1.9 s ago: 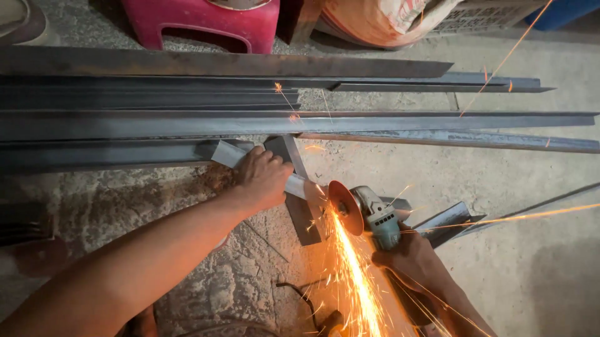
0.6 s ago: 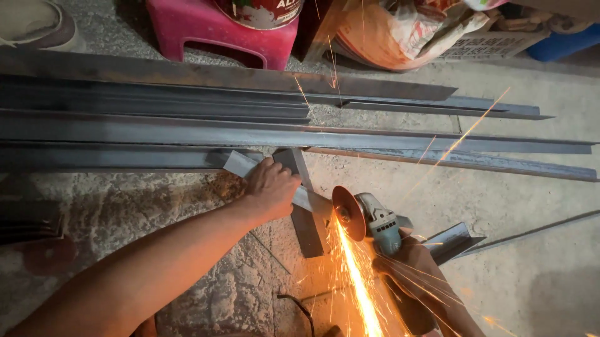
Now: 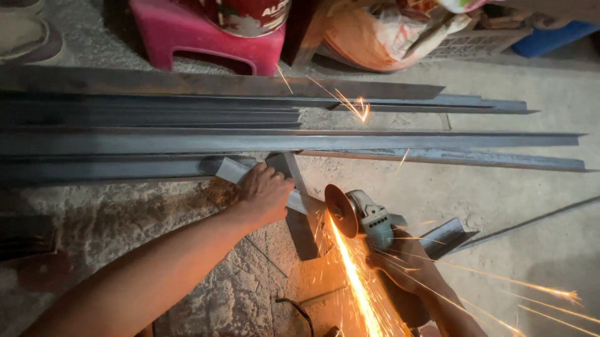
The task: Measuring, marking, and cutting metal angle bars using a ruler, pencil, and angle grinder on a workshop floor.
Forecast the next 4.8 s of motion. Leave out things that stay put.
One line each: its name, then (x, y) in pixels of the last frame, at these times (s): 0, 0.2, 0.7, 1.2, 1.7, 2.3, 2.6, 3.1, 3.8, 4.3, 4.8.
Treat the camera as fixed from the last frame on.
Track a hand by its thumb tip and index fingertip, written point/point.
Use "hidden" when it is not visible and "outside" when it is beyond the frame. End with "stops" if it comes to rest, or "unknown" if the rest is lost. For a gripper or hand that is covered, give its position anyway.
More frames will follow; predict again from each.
teal angle grinder: (380, 236) (383, 239) (390, 253) (396, 234) (414, 273) (415, 257) (416, 260) (401, 256) (392, 255) stops
left hand: (277, 204)/(287, 192) (283, 209)/(286, 191) (280, 206)/(283, 193) (287, 205)/(282, 191) (286, 200)/(285, 192) (291, 196)/(285, 188) (288, 195)/(283, 188) (286, 194)/(284, 189) (287, 198)/(285, 187) (293, 199)/(288, 185) (293, 200)/(290, 178)
right hand: (371, 261)/(373, 244) (378, 268)/(382, 251) (383, 279)/(387, 253) (385, 260)/(391, 231) (391, 293)/(410, 270) (401, 276)/(407, 254) (405, 283)/(402, 256) (388, 278)/(391, 256) (378, 277)/(384, 254) (372, 277)/(380, 256) (377, 278)/(384, 253)

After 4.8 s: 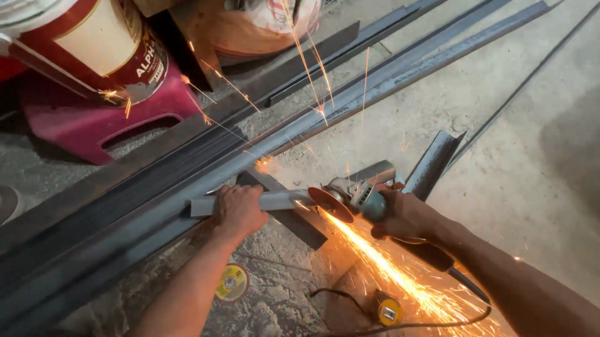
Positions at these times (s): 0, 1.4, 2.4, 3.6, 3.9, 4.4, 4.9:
left hand: (271, 207)/(260, 189) (268, 206)/(262, 196) (269, 213)/(259, 205) (270, 210)/(261, 200) (270, 209)/(260, 201) stops
right hand: (367, 237)/(370, 209) (375, 241)/(379, 223) (369, 232)/(381, 227) (355, 242)/(366, 205) (362, 237)/(371, 203) (378, 241)/(382, 210) (373, 229)/(375, 218)

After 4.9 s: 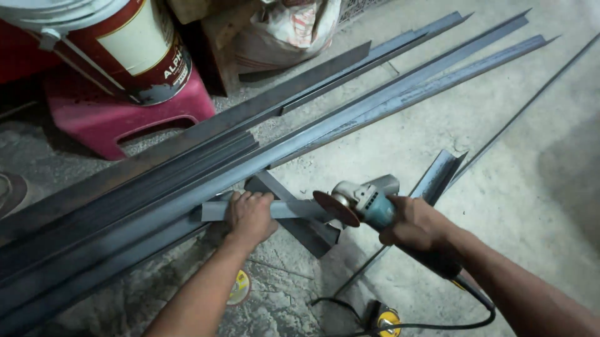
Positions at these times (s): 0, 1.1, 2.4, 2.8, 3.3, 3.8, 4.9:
teal angle grinder: (381, 213) (380, 213) (372, 207) (375, 210) (374, 210) (374, 213) (370, 207)
right hand: (382, 238)/(383, 228) (381, 240)/(386, 231) (373, 237)/(379, 228) (378, 238)/(379, 230) (373, 239)/(383, 234) (374, 243)/(377, 226) (359, 239)/(364, 220)

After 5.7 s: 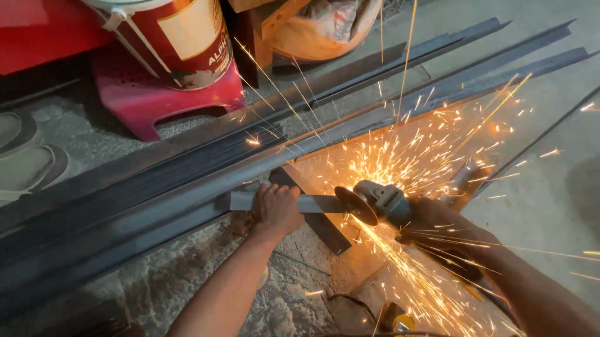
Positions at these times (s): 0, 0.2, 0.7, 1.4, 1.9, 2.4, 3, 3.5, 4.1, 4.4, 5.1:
right hand: (399, 229)/(406, 241) (394, 233)/(402, 231) (399, 235)/(399, 230) (392, 238)/(407, 234) (392, 230)/(400, 224) (404, 243)/(403, 232) (391, 235)/(398, 226) (391, 227)/(397, 223) (391, 235)/(400, 227) (390, 231)/(398, 225) (391, 234)/(397, 222)

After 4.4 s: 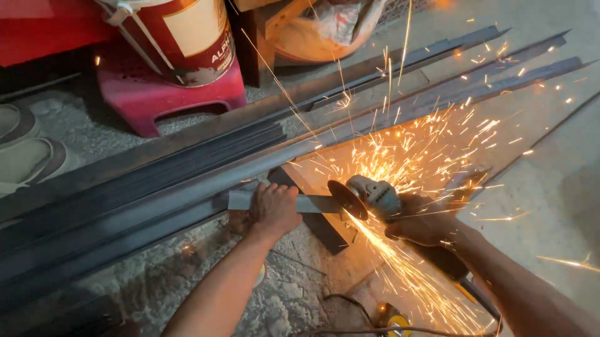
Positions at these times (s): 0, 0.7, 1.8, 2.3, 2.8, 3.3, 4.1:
teal angle grinder: (390, 207) (391, 209) (392, 210) (391, 208) (403, 194) (458, 209) (457, 219)
short steel angle bar workpiece: (285, 202) (285, 203) (286, 203) (286, 202) (290, 204) (301, 212) (305, 222)
left hand: (301, 210)/(291, 203) (302, 209)/(292, 199) (297, 208)/(291, 199) (297, 210)/(292, 200) (297, 209)/(293, 201) (294, 230)/(296, 221) (311, 242)/(302, 216)
right hand: (387, 232)/(395, 226) (388, 235)/(394, 223) (385, 233)/(390, 225) (387, 237)/(394, 221) (392, 223)/(396, 207) (449, 237)/(447, 212) (455, 245)/(448, 227)

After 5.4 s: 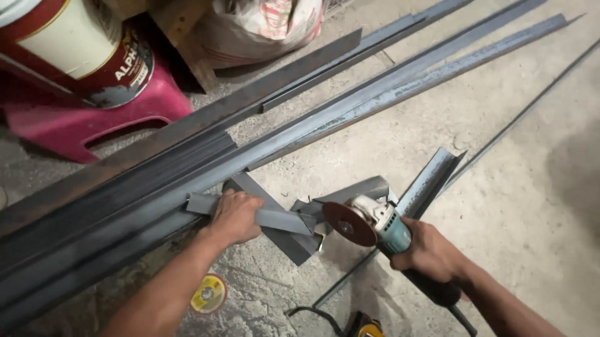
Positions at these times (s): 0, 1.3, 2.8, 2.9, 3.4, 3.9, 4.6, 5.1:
teal angle grinder: (397, 239) (372, 235) (360, 236) (360, 237) (365, 232) (364, 235) (366, 233) (369, 233)
left hand: (250, 226)/(257, 215) (254, 213)/(260, 207) (254, 216)/(258, 212) (253, 216)/(258, 211) (257, 213)/(257, 209) (260, 215)/(256, 209) (265, 215)/(252, 210) (266, 213)/(252, 213)
right hand: (395, 267)/(387, 245) (361, 269)/(368, 242) (359, 268)/(365, 252) (359, 267)/(363, 245) (348, 267)/(368, 237) (350, 261)/(364, 242) (352, 261)/(361, 232) (354, 269)/(369, 231)

